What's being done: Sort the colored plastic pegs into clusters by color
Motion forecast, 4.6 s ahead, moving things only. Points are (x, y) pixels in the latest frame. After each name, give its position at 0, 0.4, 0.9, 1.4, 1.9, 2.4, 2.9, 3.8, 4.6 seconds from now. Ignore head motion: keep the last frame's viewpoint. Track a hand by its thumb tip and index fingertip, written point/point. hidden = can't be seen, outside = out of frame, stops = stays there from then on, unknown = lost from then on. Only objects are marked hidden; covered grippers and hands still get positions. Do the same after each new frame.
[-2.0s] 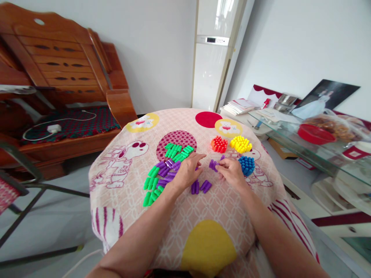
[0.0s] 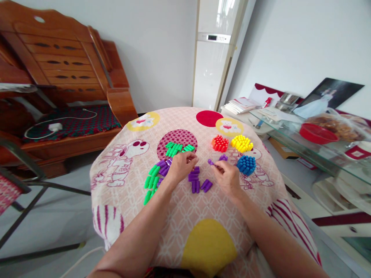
purple plastic peg: (210, 162) (220, 161) (219, 163) (219, 163) hidden hidden hidden hidden hidden
purple plastic peg: hidden (172, 163) (172, 163) (175, 162) (181, 163) (203, 170) (227, 161) hidden hidden
purple plastic peg: (195, 170) (195, 170) (195, 170) (195, 170) (195, 170) (195, 170) (195, 170) (196, 170) (208, 170)
left hand: (197, 159)/(198, 162) (168, 152)/(172, 151) (170, 163)/(171, 162) (171, 164)/(174, 160) (183, 159)/(184, 156) (205, 166)/(204, 169) (187, 157)/(188, 156) (194, 172)/(196, 170) (204, 175)/(210, 168)
right hand: (213, 166)/(212, 169) (221, 162)/(222, 164) (222, 160)/(222, 162) (221, 162)/(219, 163) (215, 166)/(213, 164) (206, 173)/(205, 174) (231, 159)/(233, 161) (230, 158)/(229, 161) (208, 176)/(208, 178)

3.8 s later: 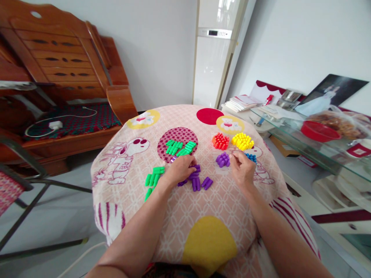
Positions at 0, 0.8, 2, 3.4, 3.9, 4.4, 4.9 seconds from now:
purple plastic peg: (197, 168) (209, 168) hidden hidden hidden hidden hidden
purple plastic peg: (194, 175) hidden (194, 175) (225, 166) hidden hidden hidden
purple plastic peg: (207, 183) (207, 183) (207, 183) (208, 182) (208, 172) (210, 168) (210, 155)
left hand: (194, 169)/(196, 168) (205, 173)/(210, 166) (192, 178)/(196, 175) (206, 185)/(209, 181) (208, 169)/(206, 170) (206, 169)/(213, 168) (210, 157)/(210, 155)
right hand: (231, 155)/(229, 159) (208, 173)/(208, 175) (230, 159)/(235, 164) (225, 168)/(225, 168) (211, 177)/(210, 172) (214, 169)/(210, 169) (239, 152)/(235, 149)

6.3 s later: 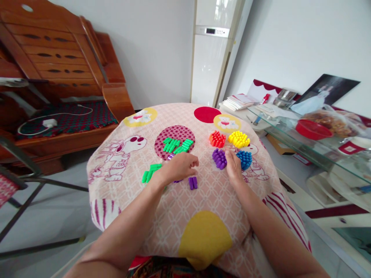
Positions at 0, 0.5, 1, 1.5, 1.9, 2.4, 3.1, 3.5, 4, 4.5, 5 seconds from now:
purple plastic peg: (193, 183) (204, 162) (207, 157) (207, 153) (211, 155) hidden hidden hidden hidden hidden hidden
purple plastic peg: (169, 170) (169, 170) (169, 170) (169, 170) (169, 170) (179, 170) (193, 171) (201, 167) (208, 158) stops
left hand: (195, 171)/(197, 167) (208, 166)/(205, 164) (208, 160)/(208, 160) (212, 159)/(210, 155) (211, 160)/(212, 153) (178, 170)/(179, 168) (193, 164)/(194, 163) (206, 160)/(202, 165) (206, 163)/(208, 156) (207, 163)/(209, 150) (173, 159)/(173, 156)

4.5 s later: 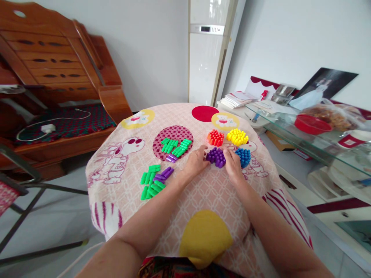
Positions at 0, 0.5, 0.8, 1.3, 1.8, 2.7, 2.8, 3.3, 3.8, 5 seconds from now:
purple plastic peg: (172, 158) (173, 158) (176, 159) (210, 168) (209, 169) (215, 163) (215, 163) hidden hidden hidden
purple plastic peg: (168, 172) (168, 172) (168, 172) (168, 172) (168, 172) (168, 172) (168, 172) (177, 166) (186, 161) hidden
left hand: (206, 162)/(208, 150) (172, 160)/(171, 157) (178, 157)/(180, 155) (204, 168)/(211, 167) (208, 172)/(212, 170) (218, 167)/(215, 163) (218, 167)/(214, 162) (191, 167)/(189, 162) (188, 164)/(188, 160) (162, 174)/(165, 172)

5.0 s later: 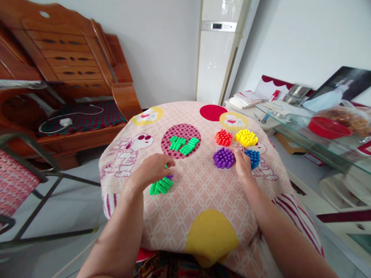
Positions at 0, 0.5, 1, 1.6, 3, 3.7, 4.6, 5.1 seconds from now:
purple plastic peg: (169, 177) (171, 171) (204, 152) (215, 150) hidden hidden hidden hidden
green plastic peg: hidden hidden hidden hidden hidden hidden (204, 175) (202, 188)
green plastic peg: (194, 141) (194, 141) (194, 141) (194, 141) (194, 141) (196, 142) (198, 168) (198, 168)
bunch of green plastic pegs: (178, 144) (178, 144) (178, 144) (178, 144) (175, 157) (179, 184) stops
left hand: (169, 170)/(172, 169) (168, 174)/(169, 176) (204, 148)/(206, 145) (215, 146)/(214, 149) (173, 149)/(179, 147) (196, 142)/(198, 138) unknown
right hand: (236, 148)/(229, 148) (240, 147)/(231, 145) (239, 148)/(230, 146) (238, 148)/(230, 146) (206, 178)/(207, 182) (217, 174)/(214, 176) (216, 173)/(213, 171) (209, 177)/(209, 184)

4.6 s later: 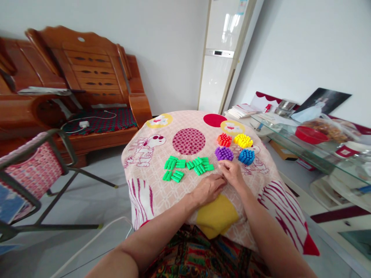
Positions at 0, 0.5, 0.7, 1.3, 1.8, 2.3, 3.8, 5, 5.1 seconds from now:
green plastic peg: (209, 168) (210, 172) (214, 174) stops
bunch of green plastic pegs: (197, 165) (197, 165) (196, 167) (194, 172) (196, 171) (212, 167) (229, 168) stops
right hand: (219, 166)/(216, 165) (213, 169)/(213, 175) (215, 169)/(214, 174) (215, 168)/(214, 172) (216, 167)/(216, 173) (216, 167)/(212, 167) (232, 163)/(235, 171) stops

